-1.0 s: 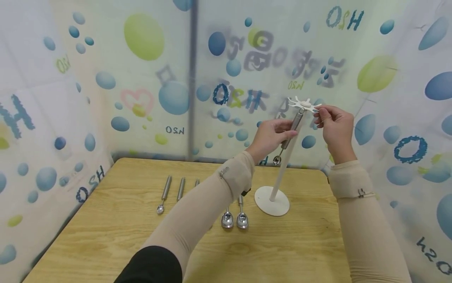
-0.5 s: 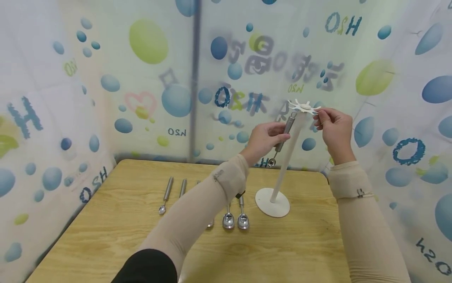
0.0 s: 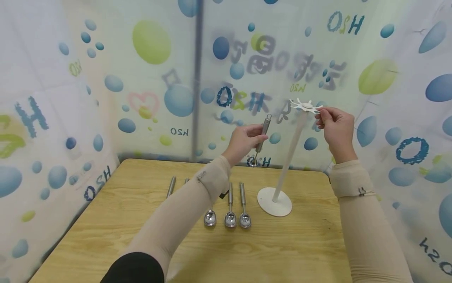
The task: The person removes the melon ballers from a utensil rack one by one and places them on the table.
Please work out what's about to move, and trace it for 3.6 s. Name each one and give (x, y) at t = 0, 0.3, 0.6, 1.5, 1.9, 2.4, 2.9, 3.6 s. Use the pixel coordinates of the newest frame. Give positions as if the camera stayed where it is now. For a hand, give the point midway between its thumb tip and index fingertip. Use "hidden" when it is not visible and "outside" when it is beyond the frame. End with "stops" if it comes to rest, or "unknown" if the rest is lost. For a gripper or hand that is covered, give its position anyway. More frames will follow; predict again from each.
small steel melon baller: (261, 140) (245, 142) (220, 149) (161, 172) (153, 185) (153, 190) stops
left hand: (265, 132) (248, 134) (221, 140) (163, 162) (154, 174) (154, 181) (153, 186) (152, 180)

